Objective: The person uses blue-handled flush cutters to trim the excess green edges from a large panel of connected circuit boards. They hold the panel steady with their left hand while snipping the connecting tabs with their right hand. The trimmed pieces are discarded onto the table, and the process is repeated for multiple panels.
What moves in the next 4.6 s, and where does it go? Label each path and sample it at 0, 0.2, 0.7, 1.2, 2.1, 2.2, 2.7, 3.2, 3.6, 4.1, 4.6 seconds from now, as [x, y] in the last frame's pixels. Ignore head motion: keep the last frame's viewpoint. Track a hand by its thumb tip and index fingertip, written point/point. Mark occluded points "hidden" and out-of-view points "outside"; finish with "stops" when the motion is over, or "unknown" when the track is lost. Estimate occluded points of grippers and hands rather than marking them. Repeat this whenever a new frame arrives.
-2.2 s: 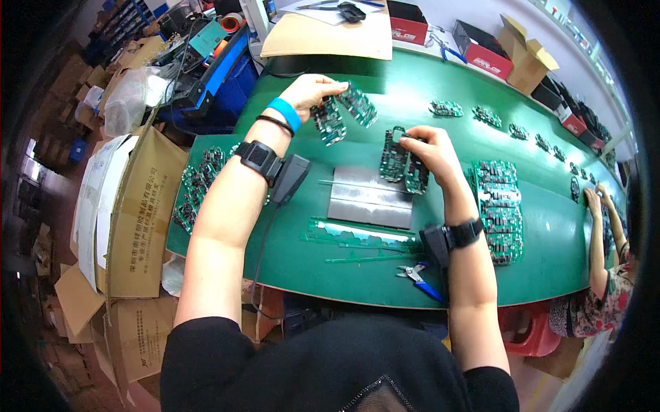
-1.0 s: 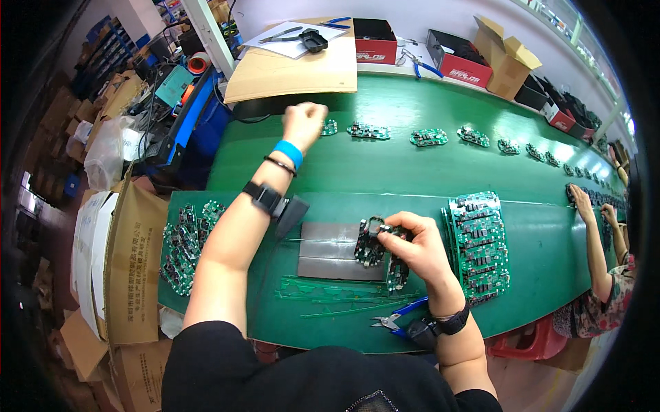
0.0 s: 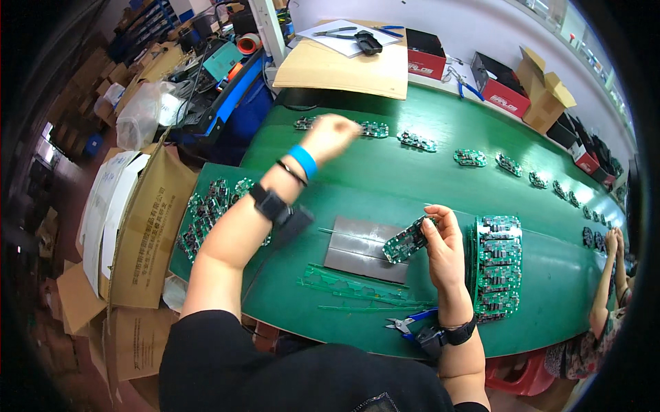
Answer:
blue-handled flush cutters: [404, 325] [404, 325] [404, 325] [404, 325] [404, 325] [404, 325] [404, 325] [416, 320] [376, 274] stops
green four-board circuit panel: [499, 266] [499, 266] [499, 266] [499, 266] [499, 266] [492, 272] [373, 290] [327, 281] [330, 301] [333, 303] [336, 303]
small green circuit board: [407, 240] [393, 248] [274, 112] [276, 127] hidden hidden hidden hidden hidden hidden hidden
thin green edge strip: [359, 236] [361, 236] [365, 238] [353, 281] hidden hidden hidden hidden hidden hidden hidden
left hand: [358, 132]/[354, 131] [397, 245]/[406, 218] [275, 108]/[269, 106] [275, 123]/[278, 114] [278, 217]/[284, 205] [324, 256]/[332, 242] [349, 245]/[381, 239] [295, 243]/[339, 239] [302, 267]/[334, 253] [306, 273]/[337, 255] [304, 273]/[336, 256]
right hand: [423, 223]/[424, 209] [409, 228]/[417, 211] [416, 248]/[417, 242] [406, 281]/[406, 277] [476, 274]/[513, 233] [483, 275]/[518, 237] [417, 324]/[424, 270] [424, 341]/[432, 310] [394, 291]/[398, 255] [399, 293]/[398, 255] [399, 295]/[401, 255]

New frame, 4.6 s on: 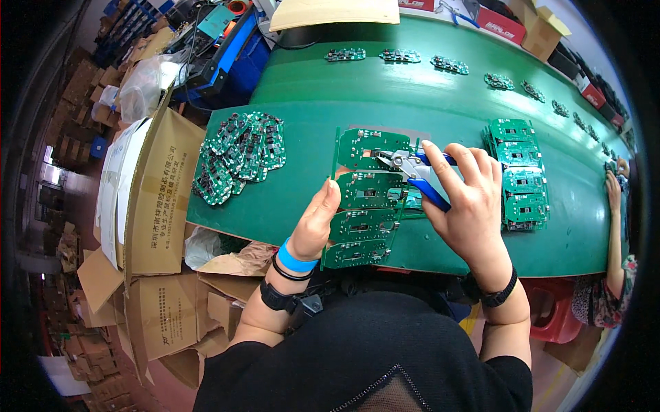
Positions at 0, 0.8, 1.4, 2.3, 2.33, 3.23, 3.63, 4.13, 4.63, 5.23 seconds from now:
blue-handled flush cutters: [410, 167] [423, 175] [435, 164] [392, 180] [392, 180] [419, 169] [406, 176] [386, 198] [386, 198] [400, 183]
green four-board circuit panel: [368, 199] [339, 195] [347, 185] [354, 185] [354, 185] [336, 188] [337, 189] [340, 171] [340, 171] [331, 172]
left hand: [329, 177]/[361, 163] [292, 166]/[346, 152] [292, 161]/[352, 152] [312, 161]/[363, 156] [313, 161]/[363, 156] [289, 161]/[345, 149] [290, 160]/[345, 143] [296, 141]/[347, 132] [299, 142]/[349, 131] [285, 147]/[338, 139]
right hand: [432, 197]/[428, 144] [436, 198]/[435, 159] [444, 192]/[452, 151] [416, 209]/[408, 162] [416, 209]/[408, 161] [434, 197]/[433, 156] [424, 200]/[426, 160] [411, 223]/[401, 174] [411, 225]/[399, 176] [419, 209]/[415, 167]

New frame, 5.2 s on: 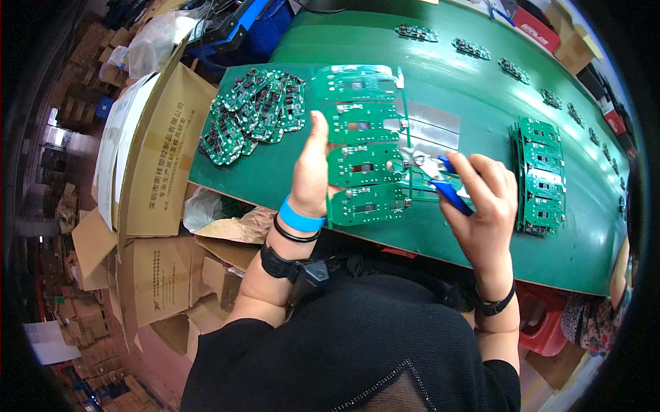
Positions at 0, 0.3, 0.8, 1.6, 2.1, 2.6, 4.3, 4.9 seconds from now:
blue-handled flush cutters: [432, 168] [436, 157] [441, 185] [409, 195] [434, 184] [436, 162] [454, 220] [454, 220]
green four-board circuit panel: [364, 145] [363, 160] [365, 133] [368, 126] [359, 131] [366, 167] [435, 109] [416, 93]
left hand: [313, 111]/[370, 110] [318, 122]/[377, 115] [310, 99]/[369, 94] [318, 86]/[375, 89] [306, 97]/[365, 93] [320, 128]/[379, 120] [428, 107]/[439, 91] [438, 83]/[433, 65]
right hand: [446, 197]/[452, 154] [448, 188]/[456, 149] [454, 208]/[460, 160] [434, 224]/[426, 174] [448, 209]/[450, 167] [448, 190]/[457, 151] [417, 188]/[418, 186] [431, 165]/[436, 161]

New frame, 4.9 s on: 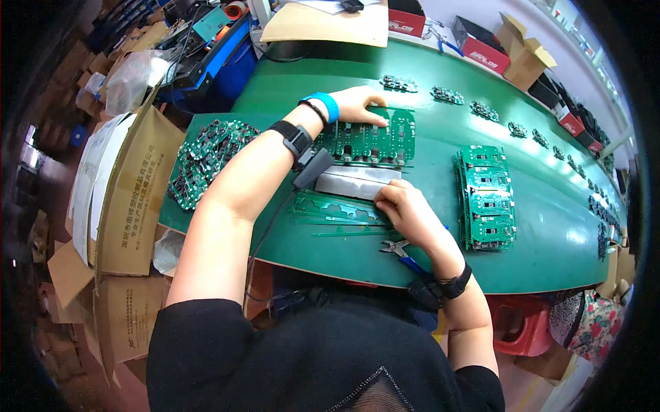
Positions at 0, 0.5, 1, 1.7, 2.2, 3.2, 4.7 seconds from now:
green four-board circuit panel: [366, 138] [366, 157] [367, 150] [369, 147] [370, 148] hidden hidden
small green circuit board: hidden hidden hidden hidden hidden [360, 73] [384, 78]
small green circuit board: hidden hidden hidden hidden hidden [343, 91] [332, 70]
small green circuit board: hidden hidden hidden hidden hidden [384, 133] [340, 60]
small green circuit board: hidden hidden hidden hidden hidden [413, 155] [422, 179]
thin green edge strip: [353, 177] [361, 188] [352, 216] hidden hidden hidden hidden
left hand: [386, 127]/[383, 110] [392, 128]/[386, 132] [393, 121]/[389, 127] [361, 142]/[361, 135] [365, 136]/[358, 130] [353, 67]/[346, 66] [341, 55]/[339, 46]
right hand: [381, 203]/[385, 199] [414, 199]/[414, 195] [406, 187]/[398, 166] [395, 142]/[398, 133] [396, 139]/[396, 131] [389, 125]/[395, 119] [431, 146]/[428, 139]

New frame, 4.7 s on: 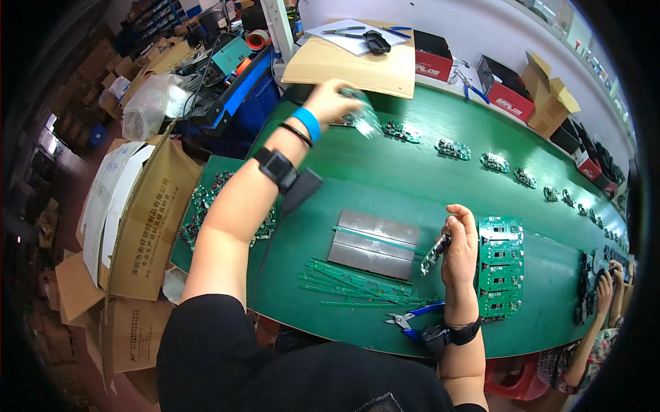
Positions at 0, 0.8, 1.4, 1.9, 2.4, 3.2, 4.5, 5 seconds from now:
blue-handled flush cutters: [404, 321] [404, 321] [404, 321] [404, 321] [404, 321] [404, 321] [377, 271] [380, 264]
green four-board circuit panel: [501, 266] [501, 266] [501, 266] [501, 266] [503, 250] [370, 266] [335, 291] [338, 288]
small green circuit board: [361, 113] [306, 125] stops
small green circuit board: [436, 250] [410, 241] [196, 203] [205, 206] hidden hidden hidden hidden
thin green edge strip: [375, 238] [375, 238] [376, 220] [361, 265] hidden hidden hidden hidden
left hand: [363, 104]/[361, 92] [410, 226]/[414, 195] [191, 207]/[187, 193] [214, 219]/[197, 211] [297, 245]/[300, 237] [353, 268]/[371, 233] [299, 258]/[344, 256] [308, 258]/[347, 253]
right hand: [449, 217]/[447, 207] [431, 219]/[433, 211] [419, 239]/[417, 231] [456, 257]/[471, 224] [490, 277]/[525, 241] [365, 312]/[399, 260] [389, 289]/[395, 253] [397, 278]/[402, 245]

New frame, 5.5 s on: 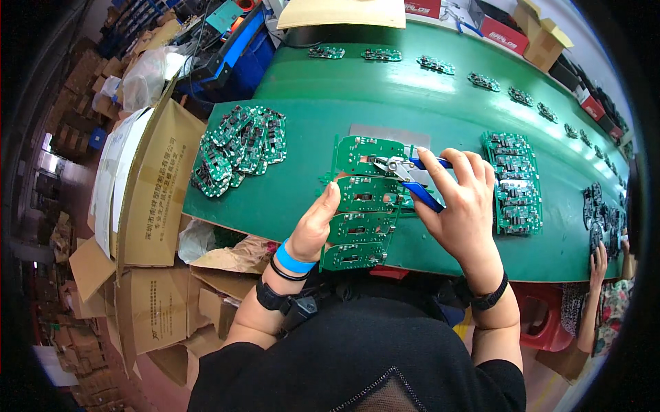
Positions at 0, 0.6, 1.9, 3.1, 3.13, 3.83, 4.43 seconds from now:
blue-handled flush cutters: [403, 170] [405, 171] [401, 164] [387, 177] [386, 178] [385, 177] [402, 172]
green four-board circuit panel: [363, 204] [362, 204] [352, 200] [351, 183] [351, 183] [349, 181] [334, 181]
left hand: [333, 179]/[368, 167] [331, 179]/[367, 168] [318, 172]/[358, 165] [305, 155]/[360, 157] [305, 154]/[360, 156] [305, 154]/[356, 154] [291, 156]/[343, 146]
right hand: [426, 195]/[425, 152] [423, 194]/[421, 150] [421, 187]/[416, 145] [409, 203]/[403, 157] [408, 204]/[402, 156] [406, 201]/[399, 158] [415, 194]/[416, 160]

